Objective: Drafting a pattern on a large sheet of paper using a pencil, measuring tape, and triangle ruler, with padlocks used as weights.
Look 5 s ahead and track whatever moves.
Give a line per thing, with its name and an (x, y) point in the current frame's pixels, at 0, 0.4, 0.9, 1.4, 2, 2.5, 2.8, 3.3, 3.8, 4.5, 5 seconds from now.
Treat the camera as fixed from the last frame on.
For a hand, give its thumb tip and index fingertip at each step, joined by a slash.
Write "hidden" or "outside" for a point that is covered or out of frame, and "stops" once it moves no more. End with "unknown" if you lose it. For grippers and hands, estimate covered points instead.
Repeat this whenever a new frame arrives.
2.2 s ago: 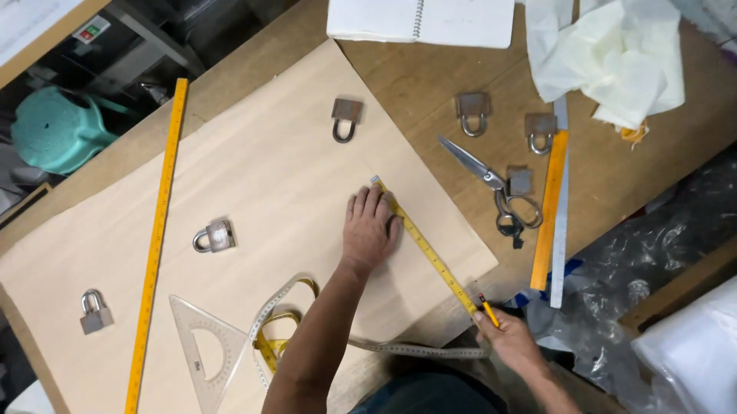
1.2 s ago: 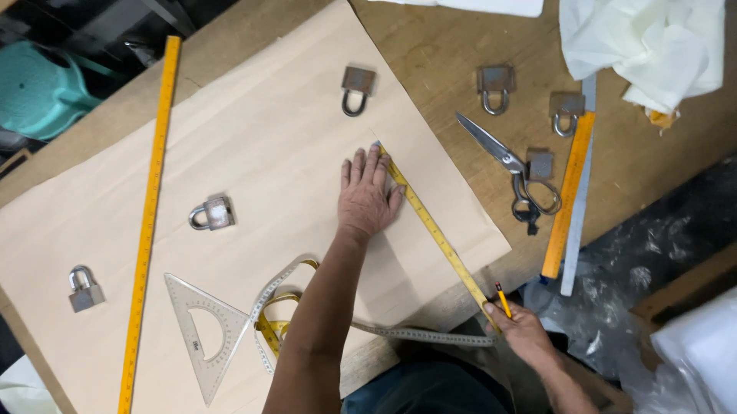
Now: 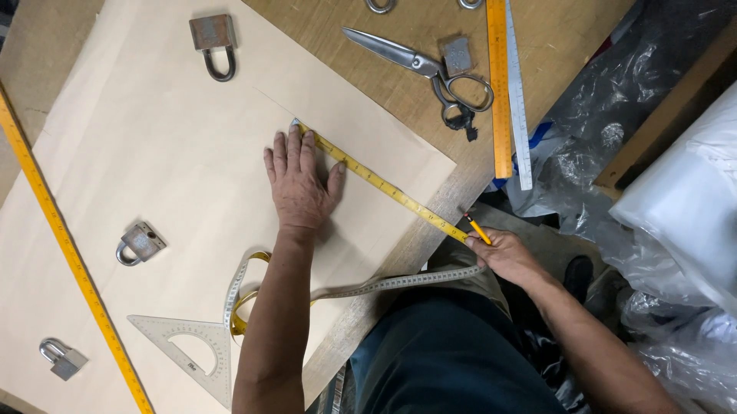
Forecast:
yellow and white measuring tape: (386, 187) (384, 188) (377, 184) (374, 181) (372, 178) (373, 184) (368, 181) (365, 184) (364, 182) (370, 191) (330, 235)
yellow pencil: (477, 229) (474, 229) (425, 232) (420, 229) (422, 229) (446, 204) (376, 132) (324, 118) (322, 116) (364, 131) (346, 155)
left hand: (342, 165)/(309, 132) (353, 167)/(310, 132) (352, 169)/(308, 132) (353, 168)/(309, 132) (353, 168)/(308, 132) (352, 170)/(307, 132) (349, 169)/(305, 131) (347, 170)/(307, 133) (346, 170)/(305, 132) (342, 168)/(308, 142) (269, 183)/(271, 182)
right hand: (471, 242)/(468, 245) (470, 241)/(467, 244) (445, 218)/(423, 195) (424, 218)/(420, 195) (426, 217)/(420, 195) (427, 191)/(415, 172) (353, 123)/(338, 121) (298, 122)/(291, 115) (298, 121)/(290, 115) (343, 121)/(324, 104) (328, 148)/(312, 129)

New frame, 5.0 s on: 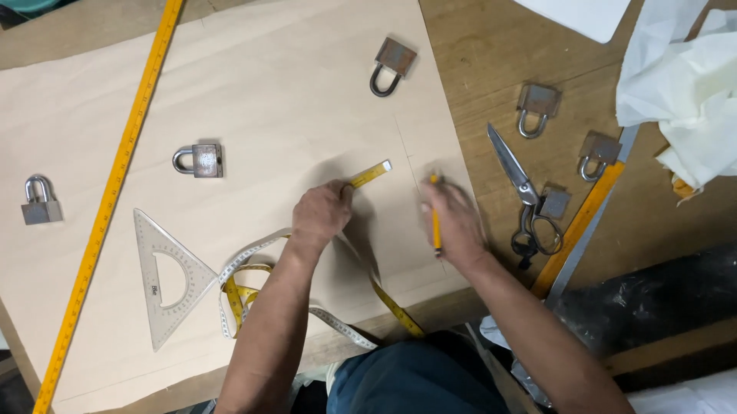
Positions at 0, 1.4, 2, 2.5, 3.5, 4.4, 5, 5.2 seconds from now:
yellow and white measuring tape: (363, 262) (367, 229) (375, 227) (377, 228) (290, 297) (271, 277) (108, 161) (132, 204)
yellow pencil: (435, 219) (403, 195) (408, 190) (407, 189) (418, 309) (281, 311) (72, 229) (121, 263)
clear triangle ruler: (169, 277) (169, 277) (169, 277) (169, 277) (169, 277) (166, 268) (166, 332) (222, 317)
left hand: (347, 190)/(344, 187) (357, 167)/(353, 176) (355, 167)/(352, 175) (356, 167)/(355, 177) (345, 341)/(331, 320) (159, 295)/(126, 289) (166, 375)/(157, 355) (239, 371)/(219, 346)
right hand: (424, 203)/(423, 181) (390, 187)/(389, 159) (395, 184)/(386, 172) (393, 179)/(382, 173) (401, 301)/(392, 280) (275, 317)/(261, 298) (56, 220)/(14, 204) (106, 273)/(81, 247)

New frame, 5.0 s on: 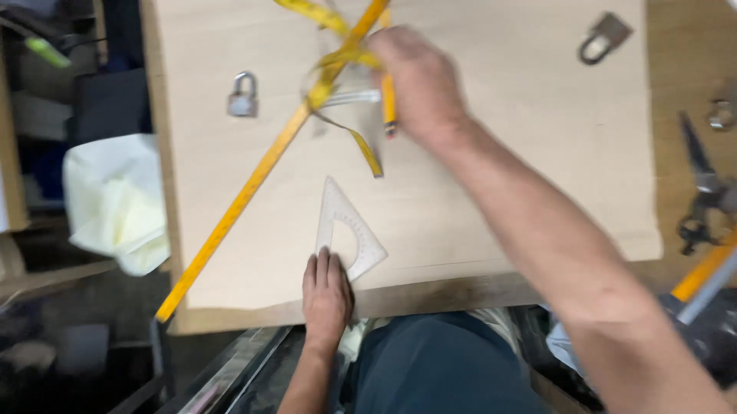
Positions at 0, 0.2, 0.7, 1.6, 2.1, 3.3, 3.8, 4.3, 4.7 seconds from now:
yellow and white measuring tape: (334, 67) (324, 117) (341, 117) stops
yellow pencil: (388, 86) (377, 142) (587, 207) (522, 191) (530, 181) (532, 181) (536, 179) (556, 162) (554, 141)
clear triangle ruler: (346, 236) (391, 236) (499, 190) (555, 169) (559, 164) stops
left hand: (339, 275)/(335, 255) (402, 290)/(390, 260) (498, 214)/(474, 175) (530, 178)/(516, 157) (546, 171)/(526, 145) (549, 169)/(527, 144) (551, 169)/(531, 141) (573, 135)/(559, 128) (573, 125)/(573, 129)
right hand: (373, 76)/(366, 47) (356, 149)/(358, 115) (575, 200)/(572, 184) (586, 190)/(586, 145) (594, 188)/(596, 139) (598, 188)/(599, 136) (600, 190)/(602, 136) (601, 196)/(601, 137) (605, 195)/(600, 140)

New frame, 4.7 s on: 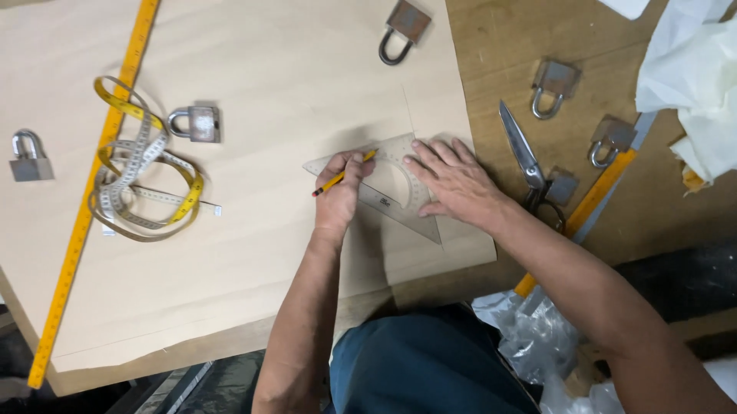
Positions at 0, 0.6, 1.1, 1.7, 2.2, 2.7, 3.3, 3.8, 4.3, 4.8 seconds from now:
yellow pencil: (343, 175) (357, 146) (352, 220) (446, 209) (410, 205) (420, 162) (413, 160) (410, 161) (391, 261) (312, 311)
clear triangle ruler: (387, 182) (387, 180) (371, 195) (370, 178) (346, 166) (356, 162) (352, 161) (350, 162) (325, 205) (231, 290)
left hand: (358, 156)/(366, 156) (378, 133)/(385, 139) (363, 217)/(357, 204) (396, 178)/(340, 154) (393, 180)/(339, 144) (392, 191)/(372, 127) (389, 192)/(369, 128) (386, 193)/(370, 128) (351, 231)/(333, 178) (199, 274)/(183, 245)
right hand: (424, 214)/(405, 159) (421, 215)/(405, 158) (392, 222)/(394, 186) (422, 189)/(407, 178) (392, 186)/(384, 164) (401, 154)/(393, 141) (393, 152)/(386, 136) (391, 153)/(385, 142) (377, 254)/(368, 230) (305, 295)/(291, 281)

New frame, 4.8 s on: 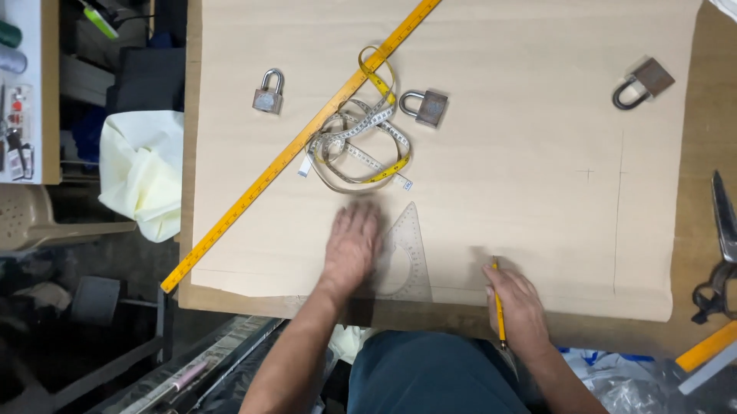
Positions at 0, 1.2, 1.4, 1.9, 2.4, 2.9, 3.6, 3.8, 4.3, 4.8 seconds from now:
yellow and white measuring tape: (359, 129) (442, 192) (474, 196) (476, 230) (478, 232) (478, 232) (474, 228) (472, 227) (483, 231) (471, 227)
yellow pencil: (499, 305) (588, 320) (656, 336) (637, 344) (640, 342) (728, 353) (671, 294) (671, 293) (634, 347) (623, 336)
left hand: (381, 238)/(377, 207) (612, 306)/(632, 296) (640, 315)/(673, 309) (617, 278)/(626, 258) (621, 317)/(626, 276) (621, 317)/(626, 276) (618, 316)/(621, 274) (616, 316)/(620, 273) (616, 315)/(625, 276) (599, 306)/(606, 284)
right hand: (492, 288)/(485, 270) (581, 318)/(554, 309) (630, 344)/(625, 326) (617, 342)/(603, 343) (625, 343)/(606, 347) outside/(682, 326) (653, 277)/(645, 265) (652, 277)/(645, 264) (625, 335)/(630, 314) (616, 324)/(628, 303)

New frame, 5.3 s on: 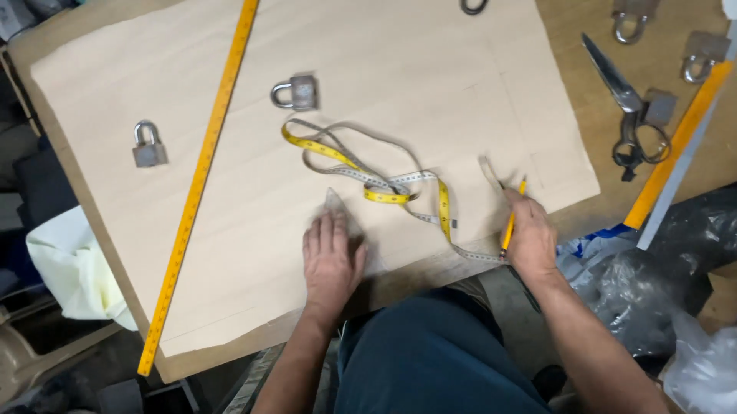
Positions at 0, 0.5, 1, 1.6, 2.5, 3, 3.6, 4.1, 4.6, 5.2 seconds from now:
yellow and white measuring tape: (386, 187) (363, 170) (338, 163) stops
yellow pencil: (512, 219) (420, 230) (578, 165) (701, 139) (489, 209) (489, 219) (520, 204) (524, 195) (525, 183) (520, 174)
clear triangle ruler: (339, 236) (330, 247) (302, 232) (305, 241) stops
short orange ruler: (678, 146) (678, 146) (678, 146) (689, 145) (531, 113) (528, 111) (521, 106) stops
left hand: (365, 246)/(341, 216) (329, 272)/(306, 245) (330, 254)/(316, 229) (420, 220)/(409, 208) (513, 212)/(488, 192) (500, 221)/(493, 220) (532, 200)/(520, 192) (537, 191)/(523, 183) (535, 183)/(524, 171) (534, 171)/(521, 161)
right hand: (507, 216)/(508, 192) (409, 231)/(415, 199) (574, 154)/(575, 147) (687, 133)/(706, 133) (485, 212)/(473, 203) (541, 145)/(504, 84) (544, 145)/(500, 86) stops

